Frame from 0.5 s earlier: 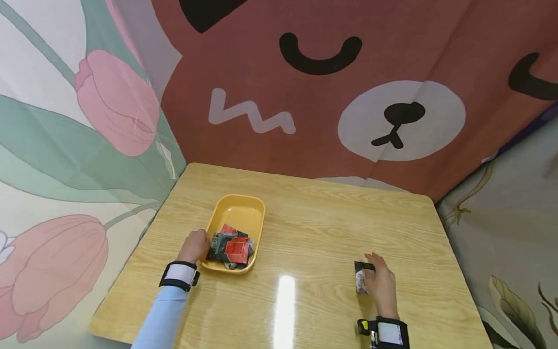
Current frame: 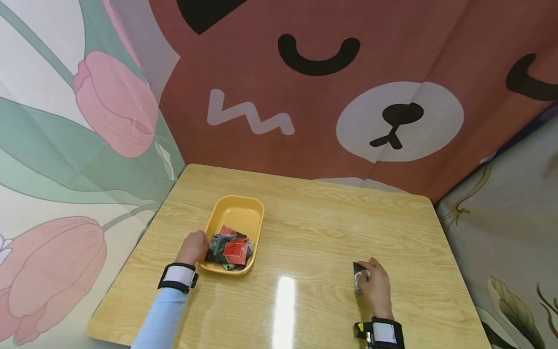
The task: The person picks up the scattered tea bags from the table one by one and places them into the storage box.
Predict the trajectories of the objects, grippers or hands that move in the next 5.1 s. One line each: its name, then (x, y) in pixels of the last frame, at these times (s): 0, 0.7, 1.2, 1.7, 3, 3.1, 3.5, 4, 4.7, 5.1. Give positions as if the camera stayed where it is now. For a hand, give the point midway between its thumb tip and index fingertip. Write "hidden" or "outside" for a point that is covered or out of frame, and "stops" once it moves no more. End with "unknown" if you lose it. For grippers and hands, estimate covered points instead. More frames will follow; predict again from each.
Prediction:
black and white tea bag: (361, 277) (362, 277) (363, 275) (364, 273) (349, 253) (348, 252) (344, 250) (332, 244) (318, 240) (311, 238)
right hand: (365, 270) (370, 269) (373, 271) (371, 272) (356, 253) (355, 252) (350, 249) (338, 243) (323, 239) (315, 237)

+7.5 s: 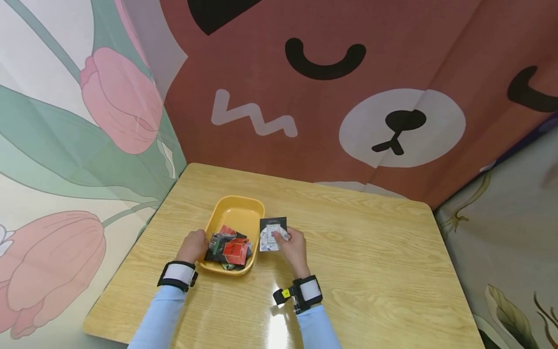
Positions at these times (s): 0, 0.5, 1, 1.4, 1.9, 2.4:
black and white tea bag: (274, 234) (263, 233) (250, 235) (243, 237) (237, 242) (232, 252)
right hand: (276, 234) (265, 232) (253, 235) (246, 238) (241, 240) unknown

